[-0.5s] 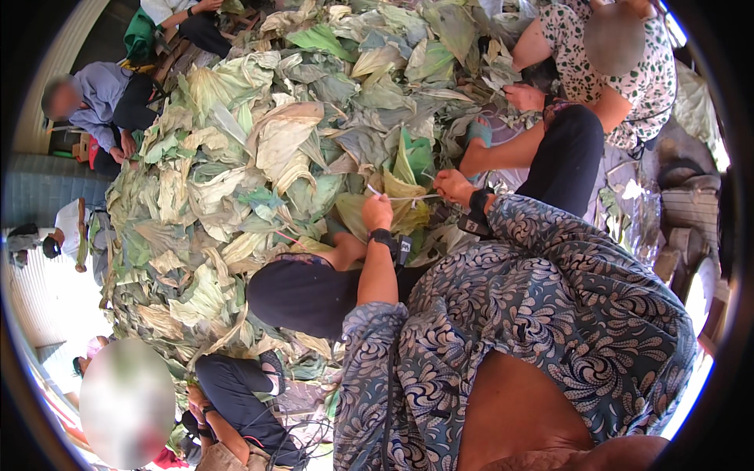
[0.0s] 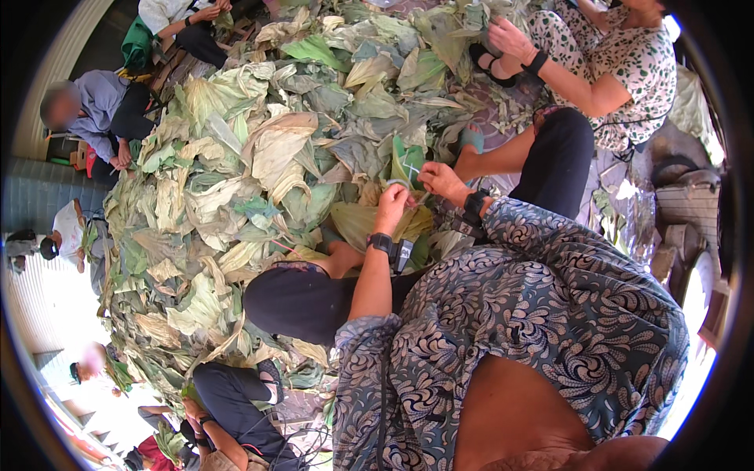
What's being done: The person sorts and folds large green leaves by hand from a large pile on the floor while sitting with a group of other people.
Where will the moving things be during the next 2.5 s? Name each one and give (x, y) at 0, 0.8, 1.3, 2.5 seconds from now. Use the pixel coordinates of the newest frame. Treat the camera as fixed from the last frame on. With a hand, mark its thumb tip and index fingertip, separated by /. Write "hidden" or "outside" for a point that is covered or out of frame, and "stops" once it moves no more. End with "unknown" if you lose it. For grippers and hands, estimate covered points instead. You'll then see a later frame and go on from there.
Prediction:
thin white tying string: (411, 180) (388, 181) (392, 182) (399, 203)
left hand: (406, 189)/(408, 193) (409, 197)/(408, 194) (405, 196)/(404, 195) (400, 209)/(399, 211)
right hand: (419, 176)/(421, 181) (413, 203)/(410, 191) (409, 207)/(413, 202) (403, 207)/(405, 201)

